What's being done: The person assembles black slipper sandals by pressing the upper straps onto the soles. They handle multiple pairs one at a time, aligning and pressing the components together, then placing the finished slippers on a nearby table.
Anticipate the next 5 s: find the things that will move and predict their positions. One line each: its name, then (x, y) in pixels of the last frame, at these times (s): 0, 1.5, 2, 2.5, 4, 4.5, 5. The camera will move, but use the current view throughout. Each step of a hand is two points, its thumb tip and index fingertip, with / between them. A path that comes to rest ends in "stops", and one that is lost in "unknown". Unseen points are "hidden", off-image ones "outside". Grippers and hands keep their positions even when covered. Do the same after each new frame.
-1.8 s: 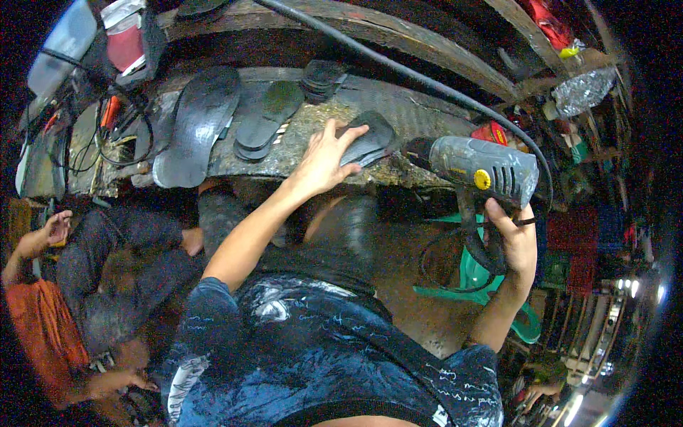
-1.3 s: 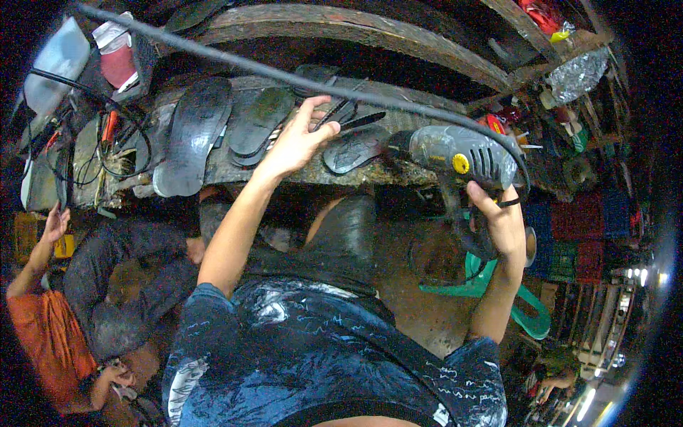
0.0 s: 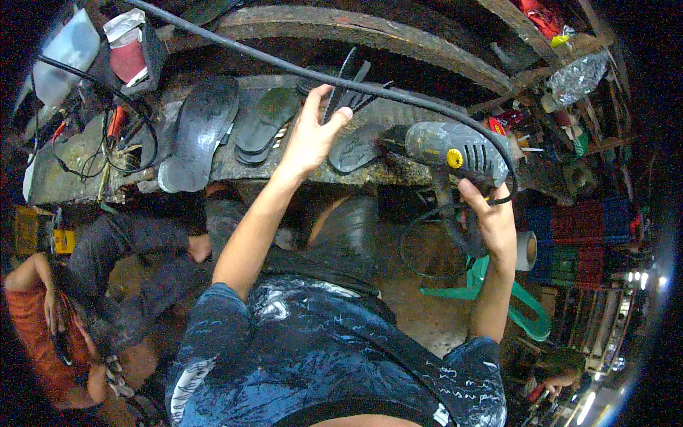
grey heat gun with cord: (456, 152) (404, 98) (297, 113) (160, 151) hidden (113, 170) (113, 170)
left hand: (350, 110)/(327, 84) (129, 269)/(163, 242) (178, 138)/(162, 131) (81, 192)/(77, 193) (104, 239)/(91, 229) (257, 257)/(252, 243) (218, 148)/(162, 118)
right hand: (461, 188)/(466, 176) (444, 182)/(457, 149) (342, 191)/(361, 149) (184, 185)/(194, 163) (112, 165)/(120, 154) (266, 222)/(265, 213) (317, 227)/(323, 214)

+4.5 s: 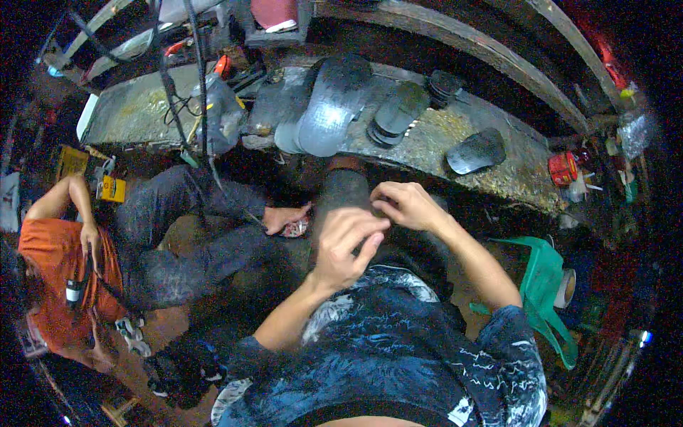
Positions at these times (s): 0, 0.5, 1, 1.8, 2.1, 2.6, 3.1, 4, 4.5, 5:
stack of large black soles: (333, 105) (333, 105) (331, 88) (90, 116) (158, 103) (144, 121) stops
black rubber sole: outside outside outside outside outside outside outside (323, 107) (315, 94) (357, 252)
left hand: (382, 235)/(382, 220) (347, 123)/(296, 75) (333, 131)/(310, 76) (118, 126)/(74, 136) (161, 116)/(135, 113) (351, 80)/(326, 34) (372, 2)/outside (320, 152)/(300, 111) (310, 138)/(277, 104) (296, 277)/(330, 237)
right hand: (378, 206)/(377, 198) (415, 223)/(422, 212) (409, 210)/(413, 207) (402, 212)/(407, 207) (393, 234)/(396, 220) (438, 43)/(422, 26) (401, 246)/(398, 240) (406, 238)/(403, 233) (377, 146)/(382, 130) (380, 199)/(314, 251)

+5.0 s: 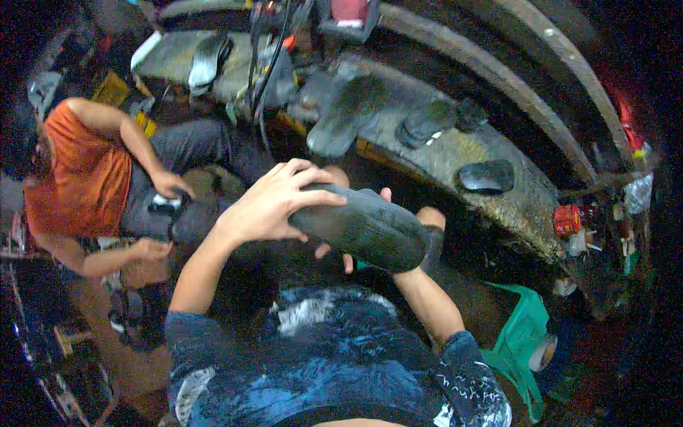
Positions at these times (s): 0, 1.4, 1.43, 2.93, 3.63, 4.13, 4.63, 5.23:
black rubber sole: (361, 226) (338, 222) (337, 221) hidden hidden hidden hidden hidden
black slipper with grey strap: hidden (386, 229) (386, 226) (415, 215) (423, 218) (423, 218) (432, 221) (453, 250)
left hand: (299, 233)/(342, 199) (316, 179)/(335, 138) (315, 176)/(331, 138) (384, 160)/(418, 157) (393, 164)/(428, 163) (395, 165)/(431, 165) (419, 179)/(426, 164) (426, 253)/(424, 234)
right hand: (394, 184)/(324, 211) (368, 190)/(356, 206) (365, 190)/(354, 206) (424, 214)/(421, 199) (432, 220)/(429, 203) (433, 219)/(429, 201) (475, 234)/(451, 222) (458, 260)/(463, 246)

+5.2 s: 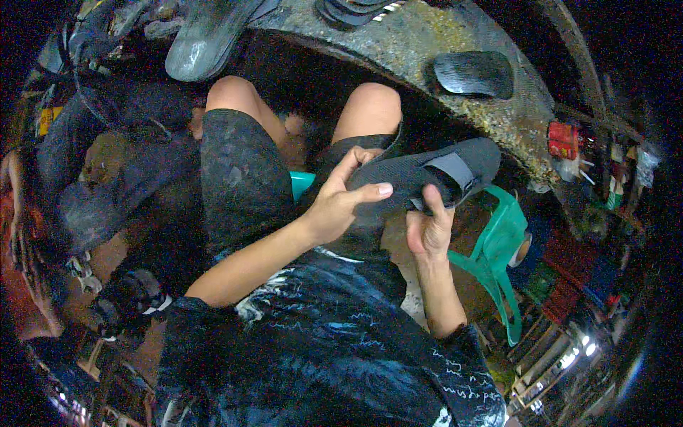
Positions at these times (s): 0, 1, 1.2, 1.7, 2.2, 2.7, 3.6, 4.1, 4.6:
black rubber sole: hidden (392, 131) (395, 131) hidden hidden hidden (355, 167) (348, 172) (333, 179)
black slipper with grey strap: (425, 178) (409, 177) (406, 180) (426, 159) (542, 36) (489, 33) (394, 221) (390, 208) (379, 206)
left hand: (384, 188)/(380, 154) (351, 147)/(354, 151) (346, 141)/(345, 148) (363, 151)/(375, 147) (407, 161)/(417, 99) (292, 122)/(328, 95) (347, 250)/(348, 221) (348, 259)/(333, 246) (352, 266)/(338, 244)
right hand: (432, 194)/(438, 166) (365, 173)/(393, 166) (363, 174)/(390, 165) (400, 166)/(412, 151) (512, 224)/(553, 182) (519, 196)/(508, 79) (397, 234)/(396, 198) (393, 217)/(397, 191) (386, 210)/(382, 193)

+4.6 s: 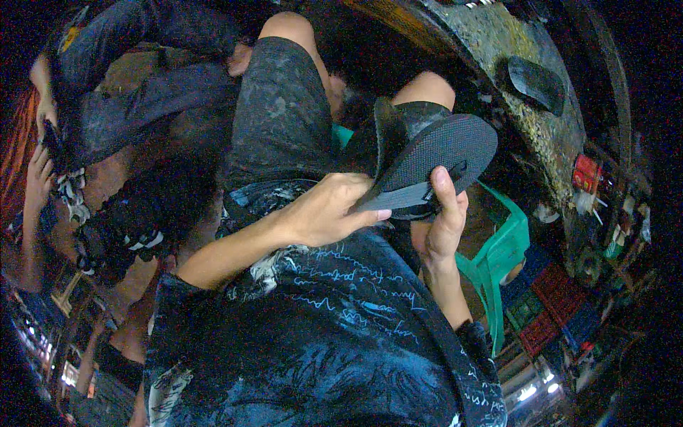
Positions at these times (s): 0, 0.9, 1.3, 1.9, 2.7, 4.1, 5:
black rubber sole: (388, 130) hidden hidden hidden (432, 80) hidden hidden
black slipper with grey strap: (429, 169) (416, 140) (405, 134) (423, 138) (421, 143) (436, 140) (401, 211)
left hand: (386, 225)/(373, 201) (357, 163)/(353, 146) (330, 152)/(330, 128) (378, 141)/(381, 144) (417, 119)/(417, 82) (405, 107)/(407, 69) (344, 221)/(368, 193)
right hand: (437, 173)/(433, 157) (409, 197)/(440, 157) (359, 204)/(377, 188) (420, 163)/(413, 157) (437, 117)/(458, 89) (455, 130)/(454, 110) (446, 201)/(383, 196)

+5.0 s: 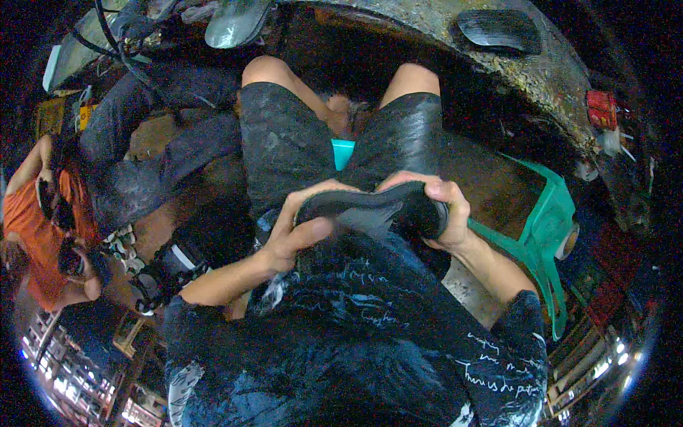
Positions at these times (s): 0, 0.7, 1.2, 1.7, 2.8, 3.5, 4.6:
black slipper with grey strap: (371, 211) (381, 117) (386, 162) (465, 97) (566, 71) stops
black rubber sole: (237, 21) (237, 21) (237, 21) (237, 21) (350, 95) (196, 154) (382, 36)
black slipper with grey strap: hidden hidden hidden hidden hidden (412, 64) (411, 112)
left hand: (329, 232)/(361, 200) (338, 56)/(380, 87) (353, 101)/(372, 130) (286, 27)/(349, 43) (277, 43)/(272, 11) (70, 160)/(99, 107) (345, 18)/(403, 12)
right hand: (437, 189)/(380, 200) (441, 93)/(409, 99) (425, 113)/(403, 117) (516, 148)/(506, 130) (326, 70)/(252, 110) (430, 51)/(385, 71) (420, 97)/(409, 82)

